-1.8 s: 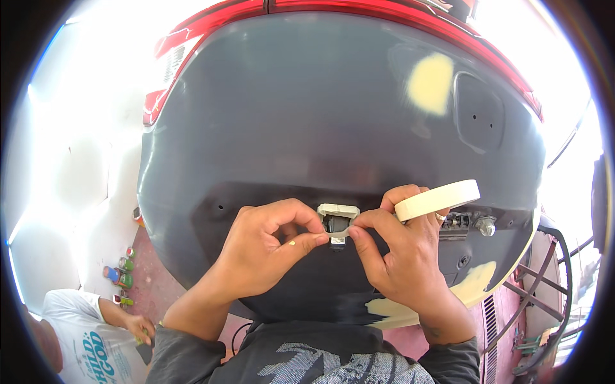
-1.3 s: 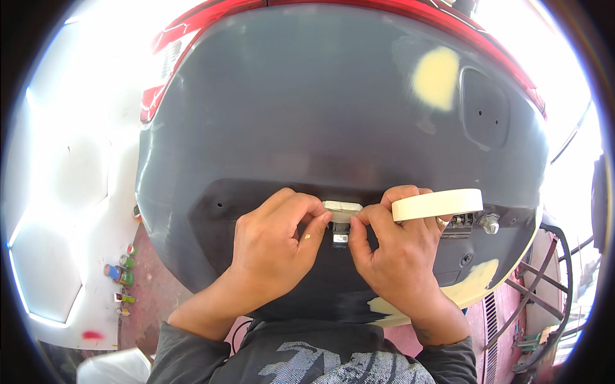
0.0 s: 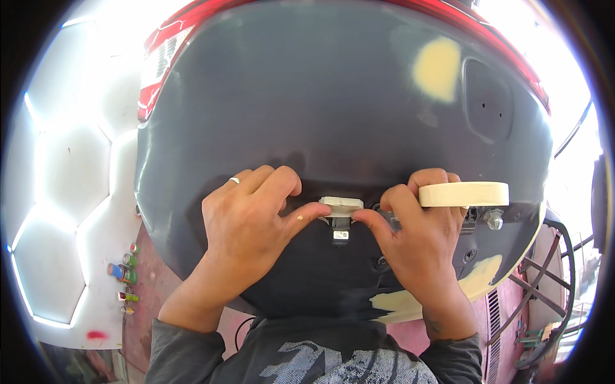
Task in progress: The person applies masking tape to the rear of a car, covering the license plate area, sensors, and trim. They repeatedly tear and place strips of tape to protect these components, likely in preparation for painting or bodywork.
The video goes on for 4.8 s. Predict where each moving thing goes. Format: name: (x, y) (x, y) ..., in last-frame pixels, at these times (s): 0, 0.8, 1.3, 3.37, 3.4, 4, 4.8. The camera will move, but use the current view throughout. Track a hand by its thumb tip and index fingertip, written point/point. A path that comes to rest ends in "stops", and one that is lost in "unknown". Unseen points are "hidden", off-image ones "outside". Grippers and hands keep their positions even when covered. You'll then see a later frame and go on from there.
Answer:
masking tape roll: (463, 195) (469, 247) (511, 206) (414, 289) (412, 285) (420, 296) (388, 285)
grey car tailgate: (344, 144) (344, 144) (344, 144) (371, 158) (368, 156) (366, 156) (356, 147)
left hand: (322, 213)/(284, 199) (299, 222)/(283, 210) (255, 194)/(229, 190) (200, 197)/(187, 136) (199, 197)/(186, 135) (209, 196)/(202, 147) (346, 317)/(365, 286)
right hand: (364, 217)/(388, 210) (469, 279)/(521, 231) (471, 255)/(494, 216) (383, 284)/(400, 286) (381, 282)/(399, 285) (393, 287)/(406, 287) (354, 308)/(362, 290)

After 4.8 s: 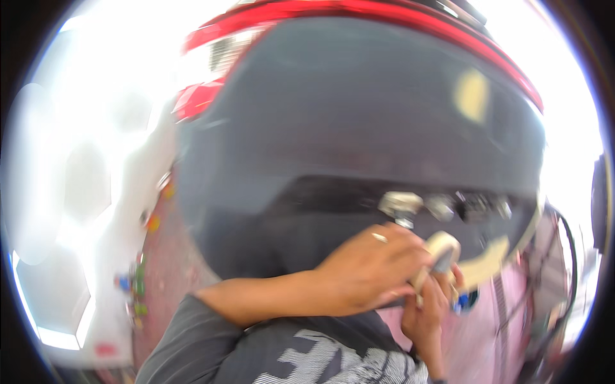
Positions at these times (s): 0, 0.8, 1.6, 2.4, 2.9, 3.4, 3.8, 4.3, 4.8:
masking tape roll: (437, 261) (438, 260) (431, 263) (530, 262) (495, 217) (489, 219) (473, 204) stops
masking tape strip: hidden hidden hidden (397, 232) (396, 238) (437, 221) (410, 222) (408, 214) (406, 211)
left hand: (407, 292)/(428, 259) (419, 281)/(425, 258) (400, 291)/(393, 279) (380, 240)/(373, 235) (382, 262)/(385, 247) (394, 276)/(405, 245) (396, 287)/(398, 233) (402, 292)/(404, 231) (402, 292)/(406, 232)
right hand: (406, 286)/(412, 270) (417, 280)/(425, 264) (411, 293)/(430, 270) (508, 245)/(522, 234) (432, 221)/(440, 220) (437, 225)/(445, 225) (419, 221)/(425, 218) (414, 215)/(417, 211) (412, 213)/(418, 212)

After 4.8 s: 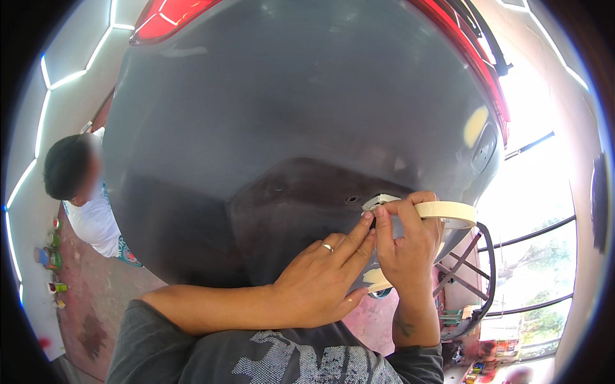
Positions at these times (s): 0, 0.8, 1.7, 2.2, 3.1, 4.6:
masking tape roll: (446, 214) (467, 208) (458, 197) (459, 199) (455, 197) (400, 273)
left hand: (360, 291)/(370, 230) (358, 291)/(368, 226) (367, 312)/(389, 266) (357, 298)/(377, 268) (364, 291)/(373, 240) (368, 296)/(401, 264)
right hand: (379, 212)/(385, 211) (398, 206)/(418, 216) (373, 207)/(409, 212) (374, 208)/(412, 210) (370, 205)/(405, 204) (368, 293)/(439, 272)

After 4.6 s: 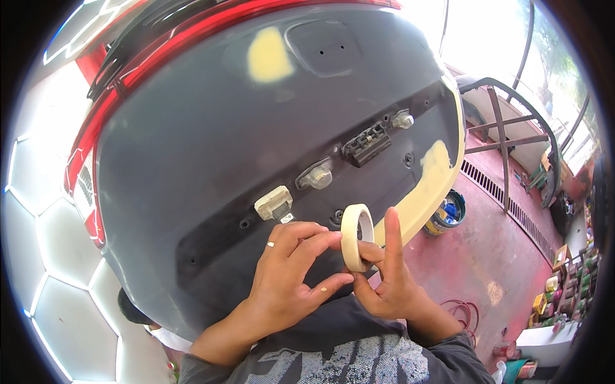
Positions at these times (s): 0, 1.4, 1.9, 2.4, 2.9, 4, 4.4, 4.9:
masking tape roll: (357, 238) (344, 259) (361, 237) (355, 244) (381, 217) (378, 201) (359, 214) (365, 211)
masking tape strip: hidden hidden hidden hidden (351, 247) (300, 248) (282, 236) (279, 228)
left hand: (346, 280)/(336, 236) (317, 272)/(318, 269) (337, 254)/(335, 235) (326, 251)/(330, 245) (333, 258)/(323, 260) (280, 261)/(274, 258) (257, 254)/(264, 249) (257, 247)/(261, 240)
right hand: (354, 273)/(394, 206) (352, 302)/(314, 284) (359, 279)/(354, 231) (355, 292)/(338, 248) (372, 227)/(366, 199) (327, 238)/(330, 232) (306, 218)/(310, 218) (307, 213)/(309, 211)

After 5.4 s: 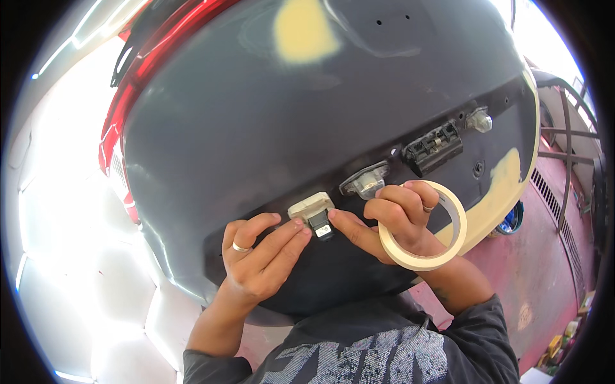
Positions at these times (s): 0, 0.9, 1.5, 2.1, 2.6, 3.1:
masking tape roll: (423, 226) (408, 242) (420, 238) (404, 233) (454, 265) (445, 261)
left hand: (295, 239)/(302, 229) (312, 255)/(309, 219) (295, 245)/(297, 237) (303, 238)/(303, 232) (321, 304)/(330, 304) (326, 299)/(336, 297)
right hand: (347, 212)/(346, 218) (350, 244)/(330, 218) (358, 234)/(353, 226) (342, 226)/(339, 228) (400, 263)/(406, 258) (401, 255)/(402, 255)

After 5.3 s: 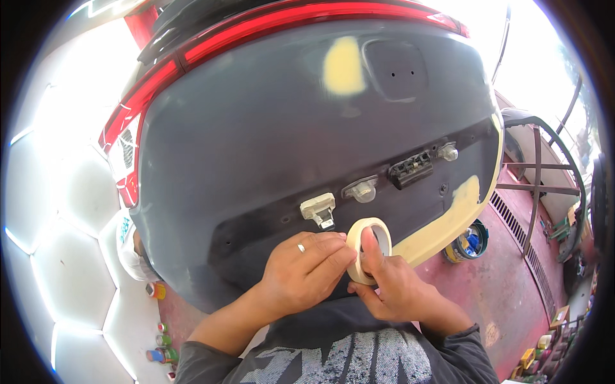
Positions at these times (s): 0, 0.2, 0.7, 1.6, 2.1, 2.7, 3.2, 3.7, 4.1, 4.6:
masking tape roll: (369, 251) (367, 244) (386, 227) (398, 186) (395, 185) (392, 177) (398, 210) (393, 222) (389, 228) (390, 231)
masking tape strip: hidden (344, 266) (351, 254) (318, 215) stops
left hand: (344, 258)/(350, 248) (340, 277)/(336, 265) (333, 257)/(323, 256) (307, 218)/(297, 218) (308, 214)/(297, 213) (307, 216)/(297, 208) (298, 233)/(304, 223) (299, 228)/(306, 217) (307, 240)/(309, 216) (317, 258)/(307, 214)
right hand: (352, 290)/(355, 225) (353, 288)/(358, 230) (375, 235)/(368, 207) (332, 211)/(342, 211) (332, 207)/(342, 211) (332, 207)/(347, 209) (344, 218)/(337, 210) (338, 218)/(336, 211) (338, 218)/(337, 212) (338, 223)/(329, 210)

